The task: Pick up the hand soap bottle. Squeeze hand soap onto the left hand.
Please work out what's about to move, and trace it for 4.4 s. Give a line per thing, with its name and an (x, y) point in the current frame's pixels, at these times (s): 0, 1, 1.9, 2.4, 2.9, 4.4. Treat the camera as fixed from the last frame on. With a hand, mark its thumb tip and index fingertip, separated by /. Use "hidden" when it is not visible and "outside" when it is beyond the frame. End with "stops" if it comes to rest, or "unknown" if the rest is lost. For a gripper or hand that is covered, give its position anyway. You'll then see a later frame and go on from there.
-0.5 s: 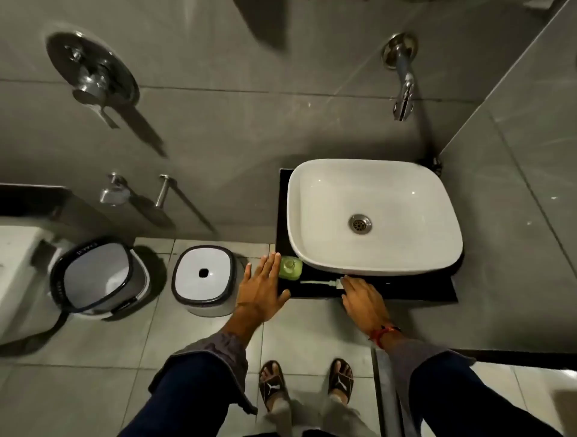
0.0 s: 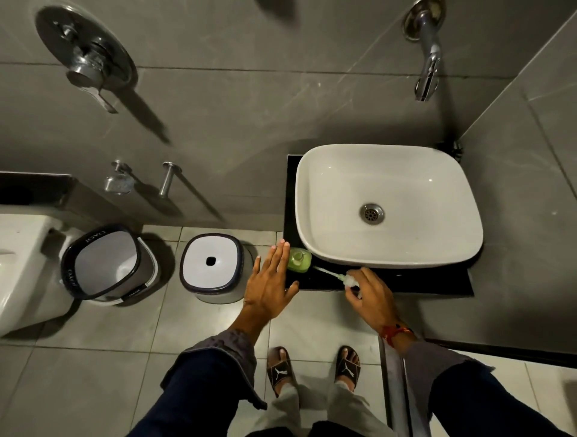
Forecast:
white soap pump with dip tube: (345, 279) (295, 255) (294, 252) (291, 253) (288, 257) (288, 250)
right hand: (350, 291)/(349, 279) (299, 259)/(295, 242) (289, 256)/(303, 252) (289, 260)/(302, 251) (286, 256)/(296, 247) (287, 251)/(300, 250)

